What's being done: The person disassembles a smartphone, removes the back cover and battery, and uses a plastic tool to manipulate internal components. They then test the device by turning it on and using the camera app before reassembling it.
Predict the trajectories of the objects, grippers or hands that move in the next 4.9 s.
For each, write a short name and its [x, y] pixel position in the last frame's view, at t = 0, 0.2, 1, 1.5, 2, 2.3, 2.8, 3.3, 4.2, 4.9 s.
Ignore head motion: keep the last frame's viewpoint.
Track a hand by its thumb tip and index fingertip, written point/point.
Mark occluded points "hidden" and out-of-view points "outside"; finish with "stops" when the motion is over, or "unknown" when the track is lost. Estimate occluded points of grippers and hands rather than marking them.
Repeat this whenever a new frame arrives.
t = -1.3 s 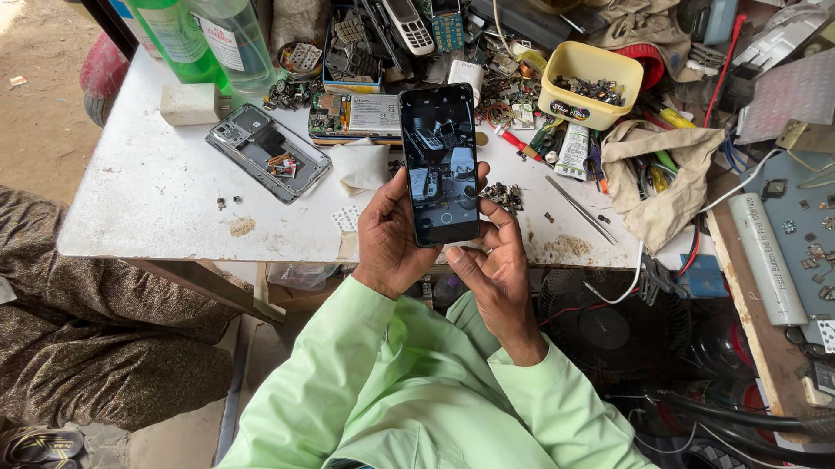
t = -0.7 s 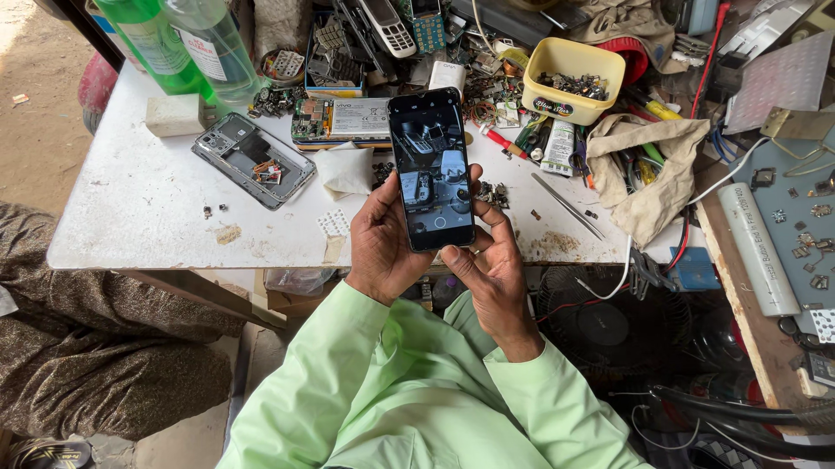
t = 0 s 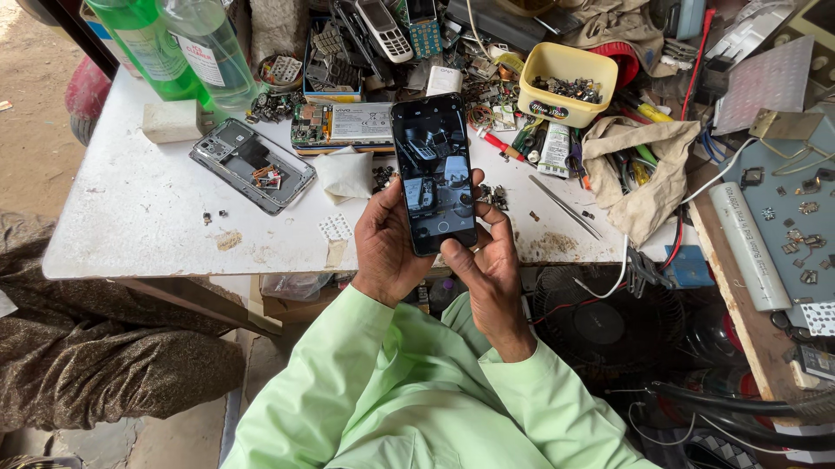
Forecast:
smartphone with exposed back: [434, 175] [434, 174] [423, 191] [415, 222] [416, 226] [415, 233] [407, 246] [410, 256] [452, 289] [442, 298]
metal tweezers: [564, 207] [564, 207] [564, 207] [564, 207] [564, 207] [564, 207] [564, 207] [564, 207] [572, 212] [487, 250]
left hand: [396, 177]/[452, 160] [396, 178]/[449, 160] [404, 230]/[449, 163] [381, 254]/[448, 198] [384, 258]/[450, 207] [379, 261]/[450, 213] [365, 270]/[448, 227] [365, 271]/[449, 245] [424, 262]/[454, 243] [432, 244]/[442, 242]
right hand: [446, 245]/[466, 204] [445, 254]/[470, 204] [447, 282]/[478, 223] [442, 214]/[451, 194] [441, 220]/[449, 200] [443, 220]/[449, 201] [438, 235]/[444, 211] [547, 184]/[559, 153] [559, 221]/[569, 196] [481, 253]/[491, 238]

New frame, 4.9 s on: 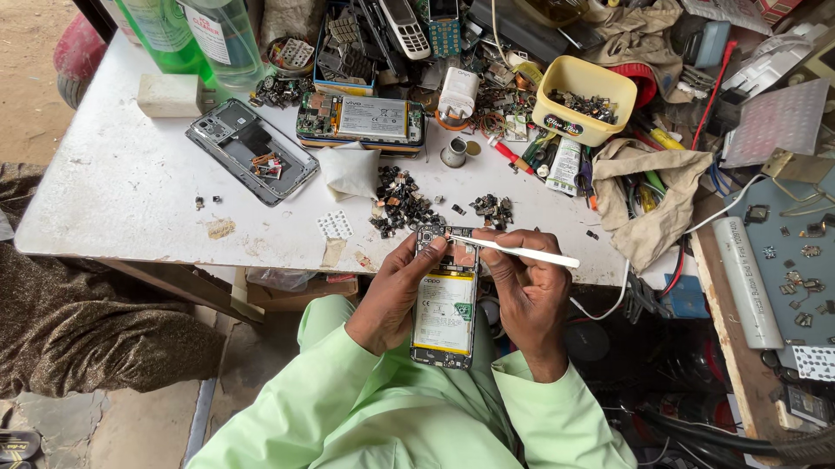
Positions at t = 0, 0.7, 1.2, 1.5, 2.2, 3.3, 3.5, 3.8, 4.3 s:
smartphone with exposed back: [445, 296] [442, 300] [440, 299] [440, 298] [421, 309] [388, 348] [404, 342] [425, 331] [455, 303]
metal tweezers: [514, 250] [514, 246] [511, 246] [506, 245] [503, 219] [642, 179] [621, 208] [563, 224] [549, 207]
left hand: [439, 241]/[449, 240] [439, 241]/[449, 240] [438, 244]/[447, 244] [435, 241]/[444, 241] [411, 255]/[423, 251] [396, 322]/[392, 289] [413, 319]/[408, 285] [435, 306]/[429, 275] [466, 279]/[457, 250]
right hand: [489, 254]/[501, 240] [493, 250]/[504, 238] [491, 250]/[501, 236] [490, 251]/[500, 233] [478, 219]/[485, 207] [605, 188]/[619, 178] [604, 224]/[610, 200] [566, 239]/[572, 228] [537, 231]/[544, 221]

